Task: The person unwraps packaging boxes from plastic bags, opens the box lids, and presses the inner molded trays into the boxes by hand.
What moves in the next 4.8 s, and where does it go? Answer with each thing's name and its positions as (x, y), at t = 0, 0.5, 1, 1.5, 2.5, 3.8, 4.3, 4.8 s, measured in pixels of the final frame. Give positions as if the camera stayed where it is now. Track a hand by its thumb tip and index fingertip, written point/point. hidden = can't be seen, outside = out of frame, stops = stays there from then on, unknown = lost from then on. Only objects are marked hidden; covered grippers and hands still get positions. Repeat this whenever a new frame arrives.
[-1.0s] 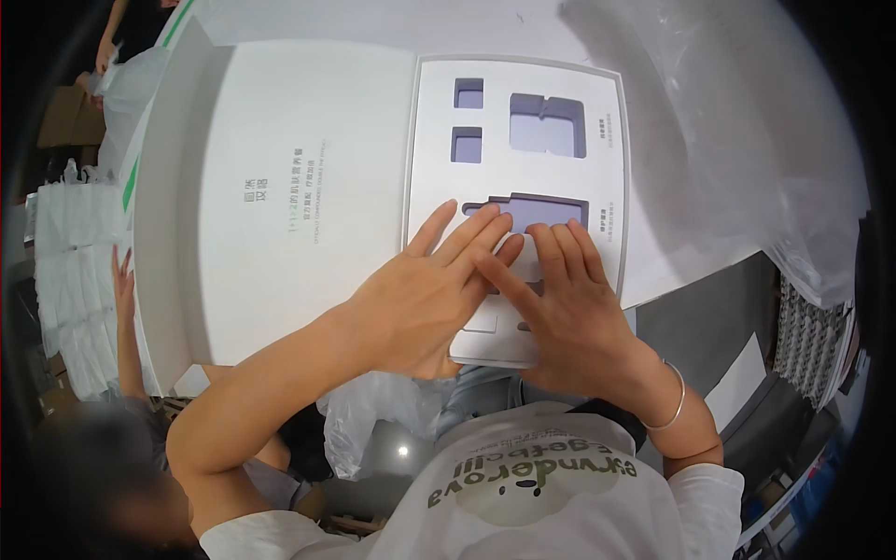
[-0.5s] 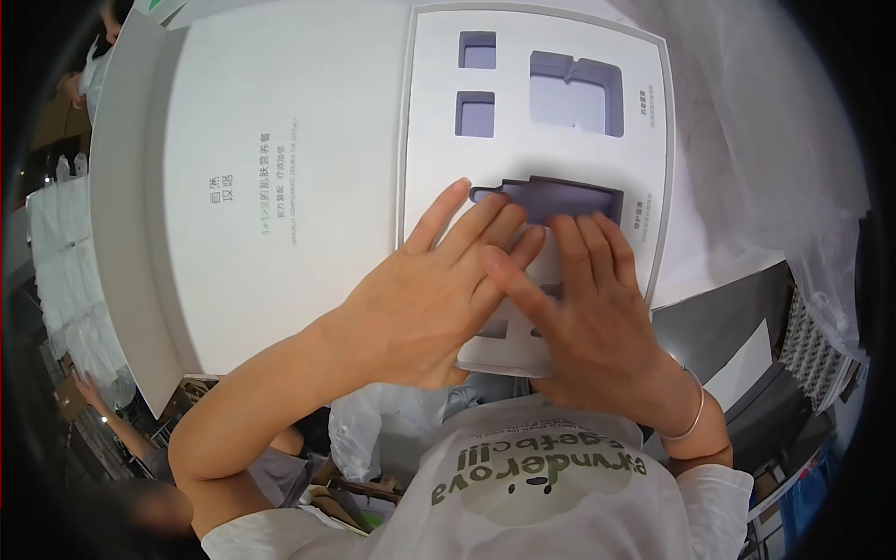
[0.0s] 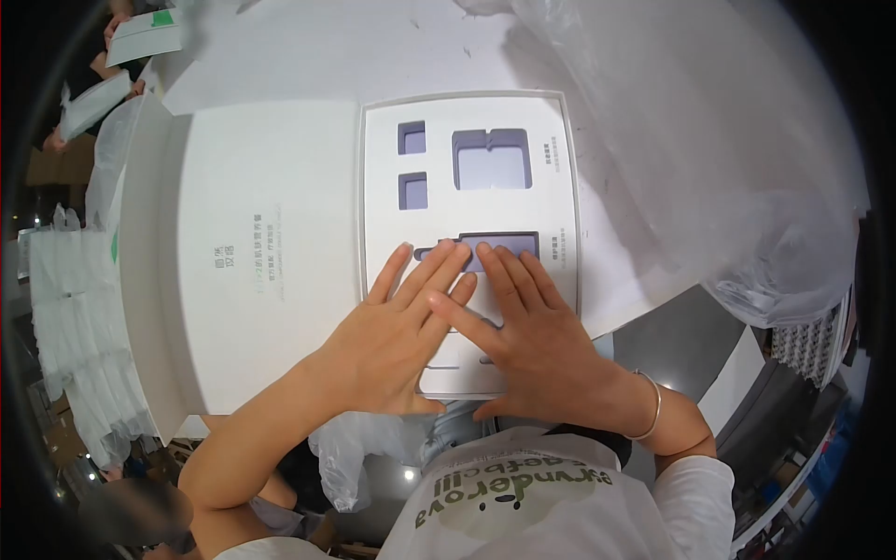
left hand: (444, 395)/(465, 276) (453, 399)/(475, 286) (464, 427)/(489, 316) (458, 418)/(492, 310) (445, 404)/(464, 309) (452, 413)/(458, 305) (447, 435)/(486, 362) (465, 398)/(500, 342)
right hand: (481, 400)/(434, 299) (491, 392)/(438, 305) (487, 408)/(433, 315) (485, 407)/(432, 317) (467, 417)/(412, 334) (449, 450)/(383, 355) (459, 432)/(396, 357) (446, 440)/(380, 357)

